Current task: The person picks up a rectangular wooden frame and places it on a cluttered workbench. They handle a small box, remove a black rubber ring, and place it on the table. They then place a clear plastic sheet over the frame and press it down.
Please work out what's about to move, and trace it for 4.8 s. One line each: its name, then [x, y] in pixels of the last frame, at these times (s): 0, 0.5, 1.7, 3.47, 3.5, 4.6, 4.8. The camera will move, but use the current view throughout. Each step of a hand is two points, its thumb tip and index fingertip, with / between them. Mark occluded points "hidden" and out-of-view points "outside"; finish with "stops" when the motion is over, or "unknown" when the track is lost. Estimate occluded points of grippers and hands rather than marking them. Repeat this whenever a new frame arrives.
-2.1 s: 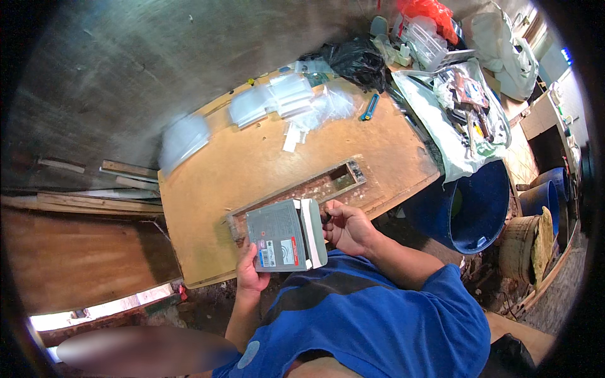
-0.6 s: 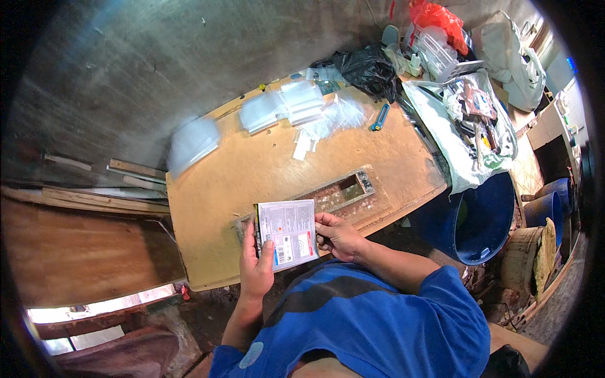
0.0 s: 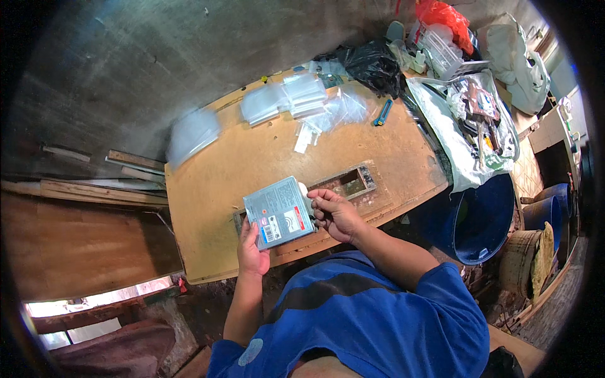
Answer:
small gray cardboard box: [279, 214] [278, 213] [288, 219] [294, 223] stops
black open ring: hidden [303, 216] [307, 216] [275, 239] stops
left hand: [254, 224]/[254, 210] [252, 226]/[255, 212] [267, 231]/[256, 212] [266, 236]/[272, 232] [265, 237]/[272, 231] [265, 238]/[272, 229] [264, 237]/[269, 235]
right hand: [316, 198]/[311, 196] [325, 190]/[319, 188] [315, 218]/[316, 218] [331, 192]/[312, 182] [326, 199]/[312, 182] [311, 211]/[294, 188] [308, 212]/[294, 192]

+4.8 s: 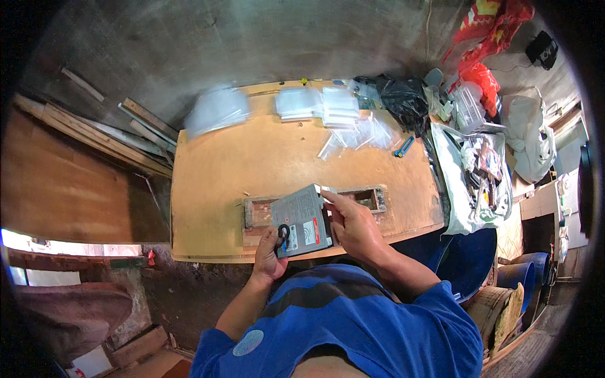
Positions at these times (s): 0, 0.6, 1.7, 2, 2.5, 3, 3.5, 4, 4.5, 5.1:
small gray cardboard box: [302, 222] [283, 213] [277, 90] stops
black open ring: [284, 232] [270, 226] [237, 226] [248, 225] [291, 218] [337, 222] [355, 226] [374, 242] [371, 231] [378, 221]
orange lighter: hidden hidden hidden hidden [484, 198] [484, 198] [483, 198] [461, 218] [415, 251] [405, 219]
left hand: [274, 230]/[279, 229] [260, 223]/[265, 227] [229, 227]/[232, 231] [244, 230]/[247, 231] [284, 219]/[287, 222] [331, 222]/[334, 224] [351, 228]/[352, 232] [369, 241]/[370, 244] [366, 233]/[369, 233] [373, 227]/[377, 226]
right hand: [334, 215]/[325, 193] [303, 218]/[303, 207] [240, 220]/[241, 222] [249, 227]/[250, 229] [387, 196]/[386, 198] [482, 208]/[483, 206] [483, 201]/[484, 200] [451, 234]/[441, 230] [418, 278]/[407, 254] [405, 221]/[401, 229]

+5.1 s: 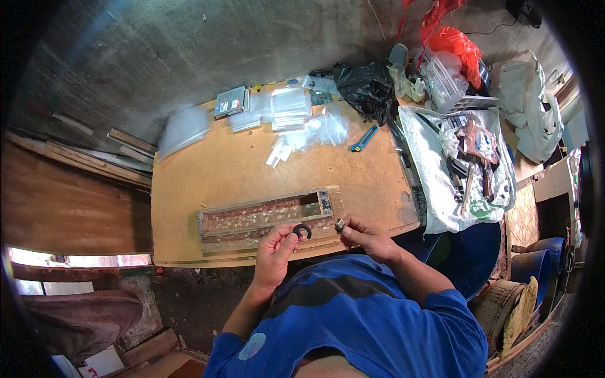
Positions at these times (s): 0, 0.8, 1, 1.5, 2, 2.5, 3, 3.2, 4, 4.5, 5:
black open ring: [302, 231] [309, 236] [302, 234] [322, 247] [316, 242] [333, 232] [312, 245] [309, 244] [344, 220] [334, 230] [334, 232]
orange lighter: [340, 226] [328, 228] [331, 235] [329, 234] [329, 235] [344, 225] [327, 238] [324, 238] [304, 237] [310, 250] [314, 249]
left hand: [295, 236]/[300, 235] [302, 244]/[307, 240] [295, 242]/[301, 236] [310, 248]/[319, 248] [324, 250]/[330, 241] [321, 307]/[344, 265] [334, 258]/[331, 234] [331, 255]/[329, 235] [300, 238]/[312, 232] [300, 232]/[312, 250] [304, 231]/[315, 243]
right hand: [344, 228]/[342, 236] [328, 231]/[321, 230] [329, 245]/[323, 239] [325, 248]/[315, 239] [322, 245]/[317, 239] [335, 238]/[331, 231] [318, 249]/[315, 243] [315, 249]/[313, 243] [348, 227]/[347, 218] [339, 238]/[337, 228] [340, 240]/[337, 228]

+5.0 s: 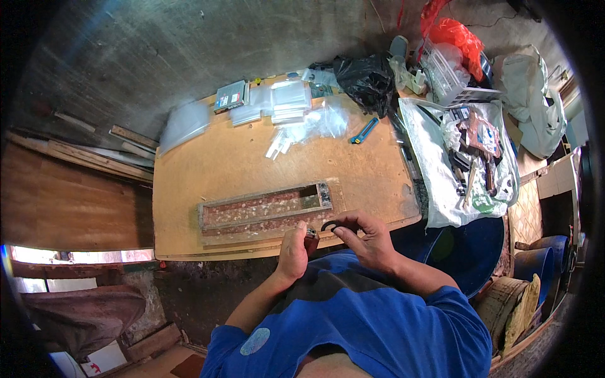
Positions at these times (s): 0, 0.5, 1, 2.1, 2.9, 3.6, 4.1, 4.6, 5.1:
left hand: [301, 223]/[313, 235] [302, 223]/[312, 243] [300, 229]/[315, 243] [310, 240]/[316, 243] [305, 233]/[320, 244] stops

